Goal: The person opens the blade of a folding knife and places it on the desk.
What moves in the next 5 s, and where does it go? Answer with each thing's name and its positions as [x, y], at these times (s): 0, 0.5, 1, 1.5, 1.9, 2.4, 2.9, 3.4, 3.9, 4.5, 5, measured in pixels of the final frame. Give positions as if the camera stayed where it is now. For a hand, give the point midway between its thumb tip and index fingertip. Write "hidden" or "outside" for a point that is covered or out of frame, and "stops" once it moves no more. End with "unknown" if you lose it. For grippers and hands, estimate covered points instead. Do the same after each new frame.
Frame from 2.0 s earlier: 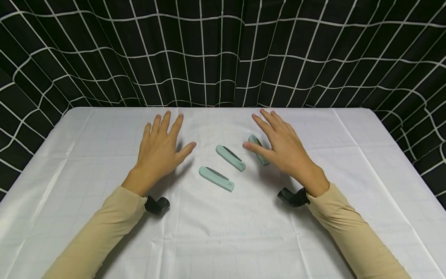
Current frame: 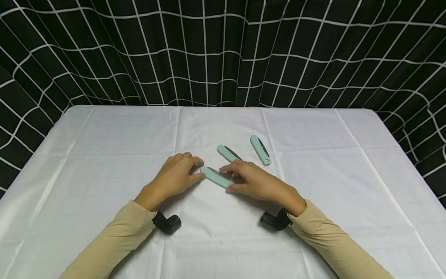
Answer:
mint green folding knife: [217, 177] [216, 179] [219, 179] [221, 173] [225, 179] [226, 178] [225, 177] [223, 180] [222, 180] [218, 171] [216, 172]
left hand: [215, 167] [215, 172] [218, 171] [222, 167] [228, 171] [227, 170] [224, 170] [224, 169] [225, 172] [220, 163] [222, 164]
right hand: [233, 177] [232, 178] [237, 175] [236, 170] [232, 170] [233, 168] [236, 163] [233, 166] [235, 167] [244, 156] [243, 163]

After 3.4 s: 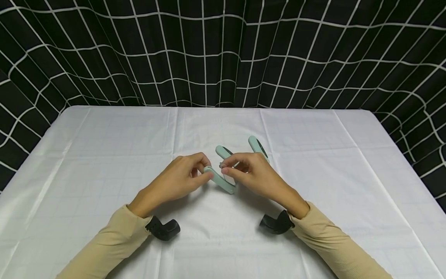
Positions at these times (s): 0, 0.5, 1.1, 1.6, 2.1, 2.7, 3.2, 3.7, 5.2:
mint green folding knife: [221, 181] [221, 181] [216, 172] [214, 173] [215, 175] [212, 162] [209, 148] [207, 142] [210, 145]
left hand: [223, 170] [224, 173] [219, 164] [220, 164] [221, 167] [215, 154] [208, 143] [205, 138] [206, 142]
right hand: [232, 167] [233, 167] [243, 157] [241, 164] [241, 164] [253, 151] [256, 145] [256, 145] [258, 142]

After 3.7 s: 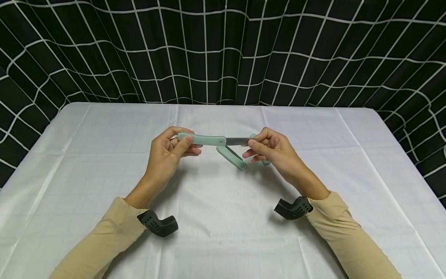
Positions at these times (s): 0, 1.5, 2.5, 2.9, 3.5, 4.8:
mint green folding knife: [208, 140] [214, 143] [212, 125] stops
left hand: [206, 137] [207, 140] [205, 126] [206, 132] [205, 134] [214, 134]
right hand: [257, 144] [260, 140] [254, 120] [250, 118] [246, 119] [242, 123]

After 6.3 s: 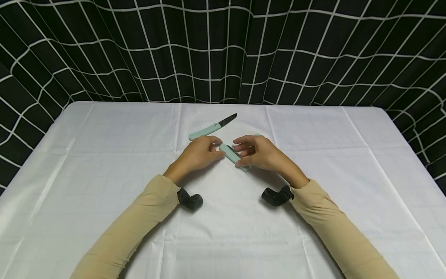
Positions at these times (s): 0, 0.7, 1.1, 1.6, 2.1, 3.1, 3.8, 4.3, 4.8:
mint green folding knife: [233, 157] [232, 157] [234, 159] [235, 152] [235, 151] [235, 152] [236, 158] [235, 151] [228, 146]
left hand: [233, 147] [234, 149] [234, 148] [236, 140] [238, 139] [237, 139] [240, 148] [237, 142] [230, 137]
right hand: [243, 152] [242, 153] [242, 152] [243, 145] [244, 142] [246, 139] [244, 144] [253, 134] [256, 133]

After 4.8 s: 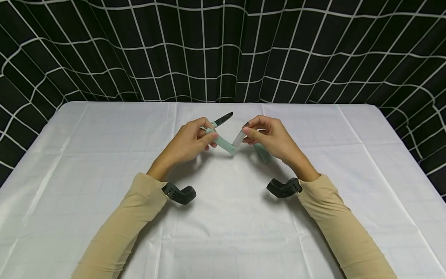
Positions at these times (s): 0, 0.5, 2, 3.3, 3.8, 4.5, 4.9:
mint green folding knife: [224, 144] [223, 148] [221, 119] [219, 115] [225, 123] [224, 133] [220, 134]
left hand: [226, 136] [228, 141] [220, 117] [218, 113] [222, 125] [222, 139] [221, 141]
right hand: [252, 131] [249, 136] [267, 117] [264, 119] [266, 117] [266, 123] [261, 123]

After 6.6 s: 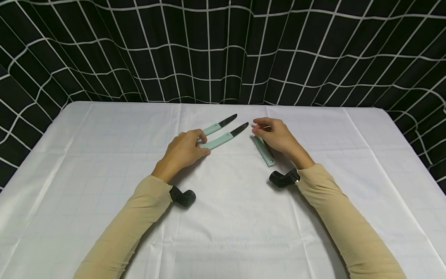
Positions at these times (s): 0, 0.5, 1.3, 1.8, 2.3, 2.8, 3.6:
mint green folding knife: [220, 141] [207, 143] stops
left hand: [219, 146] [225, 139] [245, 139] [255, 140] [262, 140] [266, 145] [268, 141]
right hand: [260, 127] [268, 129] [276, 141] [278, 152] [275, 157] [274, 159] [277, 153]

